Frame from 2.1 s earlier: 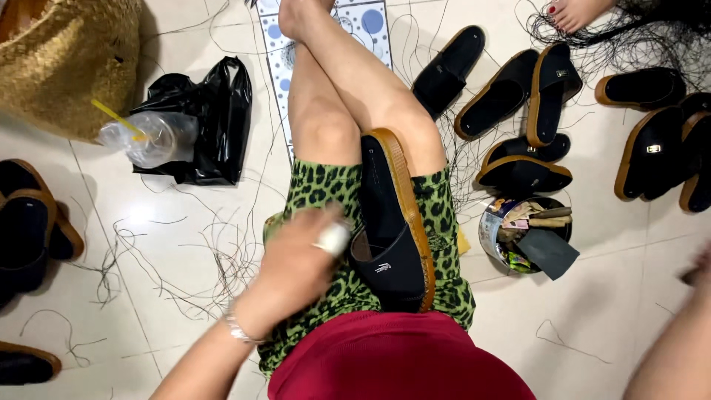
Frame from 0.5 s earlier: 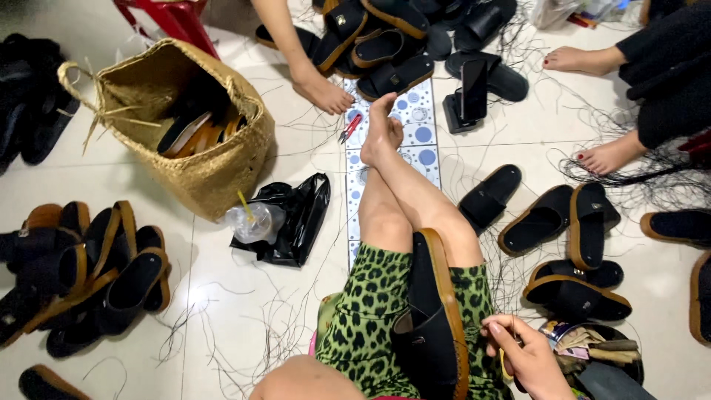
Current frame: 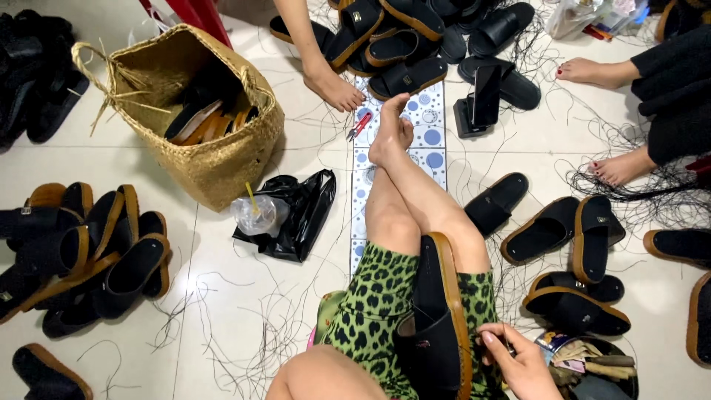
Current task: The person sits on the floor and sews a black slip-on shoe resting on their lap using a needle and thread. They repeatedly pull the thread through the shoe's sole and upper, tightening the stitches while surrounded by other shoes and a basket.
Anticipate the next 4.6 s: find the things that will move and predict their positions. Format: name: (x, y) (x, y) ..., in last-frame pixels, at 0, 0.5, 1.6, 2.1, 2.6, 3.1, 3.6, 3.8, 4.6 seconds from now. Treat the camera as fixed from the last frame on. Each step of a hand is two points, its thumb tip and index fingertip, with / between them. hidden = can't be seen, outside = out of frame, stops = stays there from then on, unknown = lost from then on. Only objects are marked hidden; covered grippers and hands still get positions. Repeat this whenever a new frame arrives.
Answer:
wooden-handled sewing awl: (502, 353) (507, 352) (503, 375) (500, 371) (472, 364) (479, 355) (487, 368) (485, 369) outside
black sewing thread: (480, 336) (476, 335) hidden hidden hidden (392, 333) (416, 337) (397, 346) hidden
right hand: (487, 332)/(477, 335) (484, 333)/(475, 334) (516, 389)/(487, 357) (529, 393)/(481, 359) (475, 367)/(471, 364) (478, 358)/(467, 338) (482, 374)/(476, 349) (481, 375)/(476, 351) outside/(550, 385)

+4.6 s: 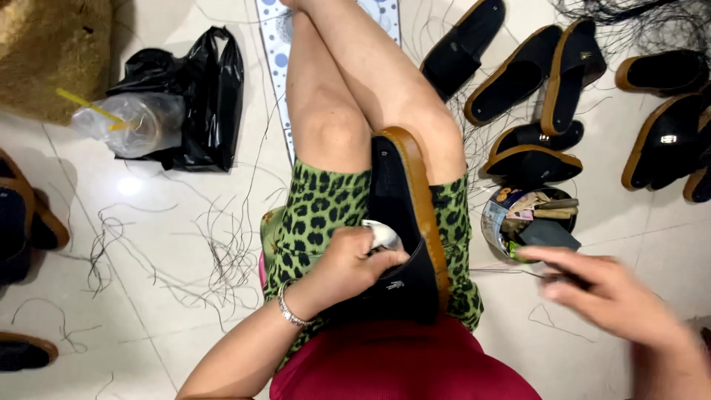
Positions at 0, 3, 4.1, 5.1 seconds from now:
wooden-handled sewing awl: (561, 276) hidden hidden (456, 255)
left hand: (404, 257)/(389, 258) (284, 231)/(277, 259) (338, 234)/(323, 220) (380, 263)/(371, 263)

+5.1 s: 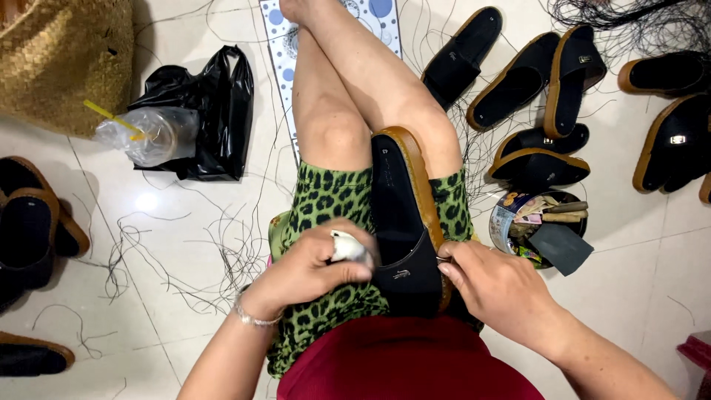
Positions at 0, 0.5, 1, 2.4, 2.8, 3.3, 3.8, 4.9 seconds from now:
wooden-handled sewing awl: (447, 259) (559, 272) (455, 258) (476, 267) (475, 268) (566, 180) (503, 172) (507, 241)
black sewing thread: hidden hidden (362, 249) (368, 231) (362, 233) (300, 199) (368, 225) hidden
left hand: (370, 266)/(361, 266) (383, 231)/(387, 214) (355, 254)/(353, 247) (368, 224)/(360, 224) (357, 222)/(348, 220) (254, 190)/(246, 212) (355, 227)/(349, 229) (346, 221)/(342, 216)
right hand: (447, 268)/(447, 256) (548, 278)/(530, 249) (474, 273)/(467, 260) (465, 263)/(466, 259) (459, 268)/(450, 254) (557, 202)/(566, 185) (504, 194)/(498, 175) (517, 255)/(498, 219)

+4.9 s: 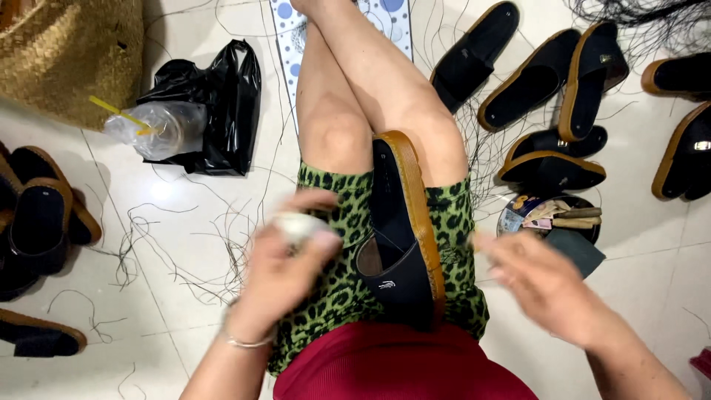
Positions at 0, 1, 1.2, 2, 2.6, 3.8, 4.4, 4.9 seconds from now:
black slide sandal with tan sole: (402, 231) (398, 227) (396, 225) (410, 231) (411, 221) (411, 221) (411, 221) (406, 215)
wooden-handled sewing awl: (494, 256) (446, 274) (438, 269) (512, 273) (514, 270) (504, 287) (515, 234) (481, 247)
black sewing thread: hidden hidden hidden hidden (471, 267) (354, 166) (336, 210) hidden
left hand: (326, 233)/(324, 226) (399, 350)/(373, 330) (398, 331)/(428, 282) (409, 260)/(403, 259) (366, 232)/(367, 216) (291, 85)/(307, 78) (288, 187)/(280, 194) (428, 282)/(387, 284)
right hand: (504, 270)/(487, 233) (462, 281)/(446, 266) (444, 276)/(435, 254) (529, 289)/(492, 263) (487, 279)/(479, 262) (476, 286)/(469, 288) (516, 252)/(499, 217) (482, 270)/(448, 255)

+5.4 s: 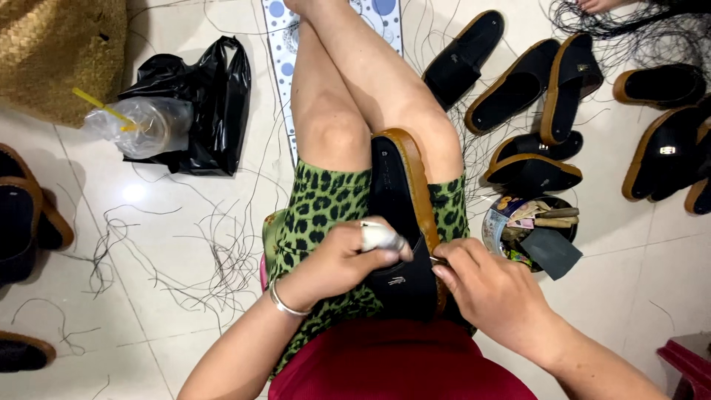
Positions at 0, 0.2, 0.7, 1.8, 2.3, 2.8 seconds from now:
wooden-handled sewing awl: (440, 261) (468, 255) (471, 249) (479, 276) (517, 212) (447, 260)
black sewing thread: hidden hidden (362, 232) (444, 268) (307, 213) (358, 239)
left hand: (397, 260)/(404, 251) (405, 253)/(405, 250) (358, 214)/(358, 195) (342, 214)/(360, 244) (254, 189)/(254, 182) (394, 281)/(376, 307)
right hand: (437, 268)/(443, 254) (490, 278)/(471, 244) (470, 250)/(455, 248) (465, 270)/(448, 280) (514, 230)/(505, 195) (468, 271)/(434, 250)

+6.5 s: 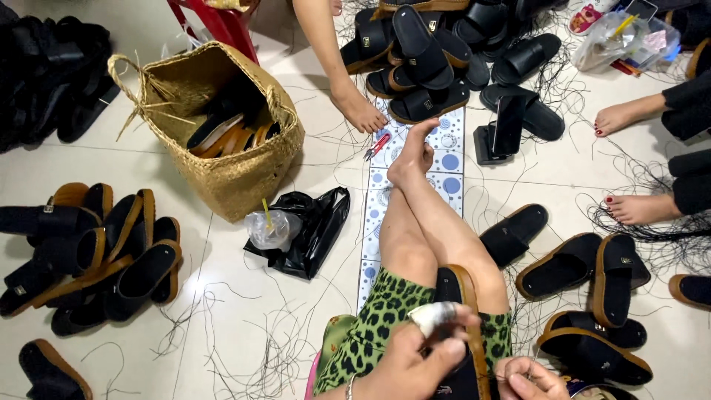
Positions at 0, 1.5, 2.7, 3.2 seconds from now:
wooden-handled sewing awl: (527, 380) (660, 379) (582, 381) (500, 399)
black sewing thread: (489, 371) (582, 357) (367, 323) hidden
left hand: (460, 346)/(472, 319) (383, 370)/(350, 368) (306, 254)/(297, 265) (435, 392)/outside
right hand: (511, 379)/(508, 379) (524, 261)/(516, 259) (575, 387)/(571, 347) outside/(480, 383)

